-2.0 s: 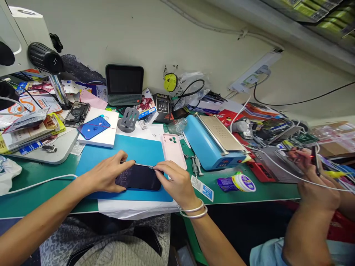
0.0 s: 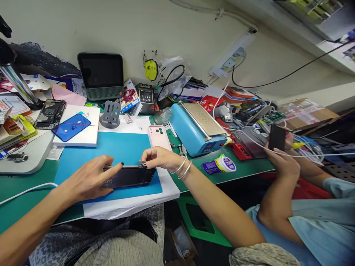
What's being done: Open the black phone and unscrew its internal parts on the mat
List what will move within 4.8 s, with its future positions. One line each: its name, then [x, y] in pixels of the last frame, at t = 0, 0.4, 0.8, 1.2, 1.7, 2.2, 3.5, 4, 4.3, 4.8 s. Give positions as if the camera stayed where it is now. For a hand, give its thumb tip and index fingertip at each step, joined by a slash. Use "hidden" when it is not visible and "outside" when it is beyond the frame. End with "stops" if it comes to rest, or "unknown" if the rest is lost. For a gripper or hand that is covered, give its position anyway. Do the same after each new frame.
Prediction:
black phone: [129, 177] [128, 176] [127, 172] [133, 149] [114, 167] [106, 168] [106, 169] stops
small metal pry blade: [143, 163] [143, 160] [155, 171] [146, 132] [134, 141] [119, 152] [115, 151] [118, 155] stops
left hand: [106, 180]/[122, 166] [108, 180]/[122, 164] [112, 184]/[119, 158] [130, 169]/[121, 151] [96, 137]/[113, 147] [88, 150]/[105, 149] [88, 147]/[103, 153] [92, 156]/[111, 159] [91, 154]/[109, 157] [91, 155]/[110, 157]
right hand: [142, 168]/[143, 165] [145, 161]/[148, 158] [158, 173]/[161, 175] [145, 138]/[146, 141] [116, 160]/[122, 160] [120, 157]/[118, 159] [120, 156]/[116, 158] [119, 159]/[119, 162] [118, 157]/[119, 159] [119, 155]/[120, 157]

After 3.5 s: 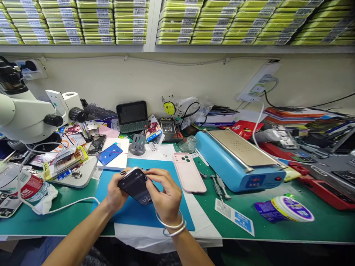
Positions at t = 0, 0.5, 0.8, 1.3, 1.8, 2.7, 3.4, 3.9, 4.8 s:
small metal pry blade: [144, 173] [147, 177] [147, 176] [147, 176] [146, 172] [157, 172] [156, 166] [151, 169] [150, 172]
left hand: [126, 168]/[135, 174] [129, 175]/[141, 180] [128, 173]/[139, 178] [128, 174]/[140, 178] [128, 171]/[140, 172] [116, 182]/[134, 183] [132, 191]/[162, 184] [131, 193]/[164, 189] [135, 192]/[161, 198]
right hand: [148, 178]/[145, 179] [147, 180]/[147, 182] [147, 178]/[147, 180] [147, 177]/[148, 179] [145, 175]/[146, 174] [157, 173]/[158, 176] [161, 168]/[158, 169] [158, 171]/[153, 173] [156, 174]/[152, 176]

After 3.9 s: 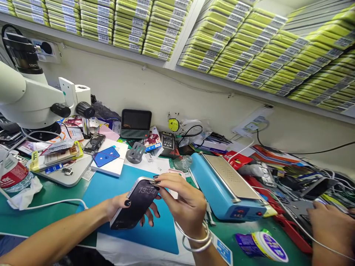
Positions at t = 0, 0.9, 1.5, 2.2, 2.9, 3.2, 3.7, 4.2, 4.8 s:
black phone: [135, 204] [134, 205] [135, 208] [136, 205] [131, 188] [130, 190] [130, 190] [133, 189] [132, 194]
small metal pry blade: [154, 183] [152, 184] [154, 183] [151, 176] [147, 204] [141, 201] [144, 202] [146, 204] [147, 201]
left hand: [130, 204]/[161, 204] [135, 204]/[157, 214] [132, 211]/[156, 219] [128, 201]/[154, 210] [130, 175]/[143, 174] [135, 179]/[141, 174] [134, 178]/[142, 174] [133, 182]/[142, 172] [136, 197]/[145, 175]
right hand: [160, 185]/[157, 188] [158, 188]/[155, 190] [155, 187]/[156, 187] [154, 175]/[152, 176] [132, 202]/[137, 187] [126, 203]/[131, 187] [130, 206]/[136, 191] [130, 207]/[137, 191] [135, 216]/[139, 191]

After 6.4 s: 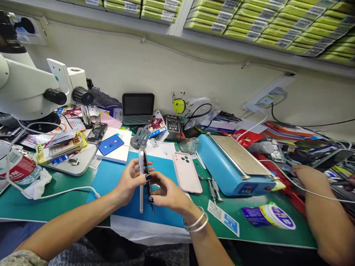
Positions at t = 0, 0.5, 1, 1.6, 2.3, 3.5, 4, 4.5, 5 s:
black phone: [144, 182] [144, 180] [144, 180] [147, 178] [144, 179] [136, 191] [140, 191] [141, 195] [143, 192]
grey slotted screen stand: [140, 138] [140, 138] [140, 138] [140, 138] [140, 138] [140, 138] [140, 138] [141, 148] [149, 158]
left hand: [150, 175]/[147, 161] [149, 174]/[146, 161] [152, 204]/[152, 163] [155, 198]/[153, 163] [138, 160]/[153, 163] [142, 199]/[141, 183] [139, 208]/[144, 188] [141, 211]/[144, 190] [132, 204]/[139, 185]
right hand: [149, 199]/[145, 179] [148, 198]/[142, 178] [148, 207]/[144, 176] [149, 198]/[154, 174] [140, 192]/[148, 173] [152, 180]/[155, 180] [155, 151]/[156, 149] [143, 142]/[144, 144] [160, 196]/[159, 174]

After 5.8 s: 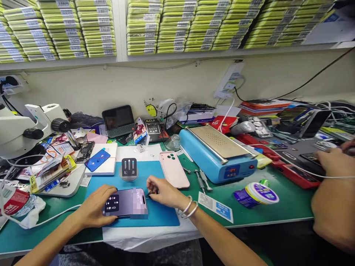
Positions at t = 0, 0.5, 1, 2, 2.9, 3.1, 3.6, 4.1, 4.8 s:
black phone: [124, 203] [145, 201] [142, 199] [142, 195] stops
small metal pry blade: [153, 189] [172, 176] stops
grey precision screwdriver: [187, 171] [187, 171] [187, 171] [187, 171] [187, 171] [187, 171] [193, 172] [200, 178] [197, 164]
left hand: [115, 214]/[119, 192] [135, 212]/[137, 191] [127, 189]/[127, 187] [122, 181]/[123, 175] [105, 164]/[99, 172] [108, 165]/[101, 173] [111, 167]/[104, 173] [112, 170]/[106, 177] [118, 174]/[119, 172]
right hand: [154, 193]/[150, 187] [159, 213]/[150, 190] [155, 182]/[151, 176] [161, 173]/[161, 165] [201, 177]/[205, 175] [196, 175]/[201, 172] [188, 172]/[192, 169] [199, 177]/[198, 175] [194, 162]/[195, 161]

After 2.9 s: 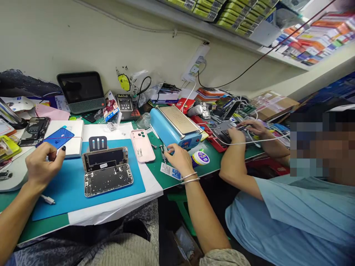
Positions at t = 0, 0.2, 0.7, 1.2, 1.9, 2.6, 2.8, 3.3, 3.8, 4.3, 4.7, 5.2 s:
grey precision screwdriver: [156, 147] [156, 147] [157, 148] [163, 152] [162, 141] [156, 143] [158, 148] stops
left hand: [63, 148]/[54, 159] [67, 149]/[57, 159] [72, 151]/[63, 159] [73, 155]/[66, 164] [82, 158]/[83, 156] [104, 166]/[105, 167] [117, 169]/[114, 171] [123, 171]/[118, 173] [124, 173]/[118, 175] [92, 159]/[93, 158] [97, 179]/[98, 178] [101, 189]/[105, 185]
right hand: [163, 152]/[166, 149] [159, 151]/[163, 147] [153, 149]/[157, 146] [162, 152]/[161, 150] [159, 139]/[160, 139] [156, 144]/[156, 137] [150, 156]/[149, 151] [123, 193]/[123, 179] [123, 192]/[124, 178] [125, 192]/[125, 179] [132, 195]/[129, 182] [166, 170]/[165, 165]

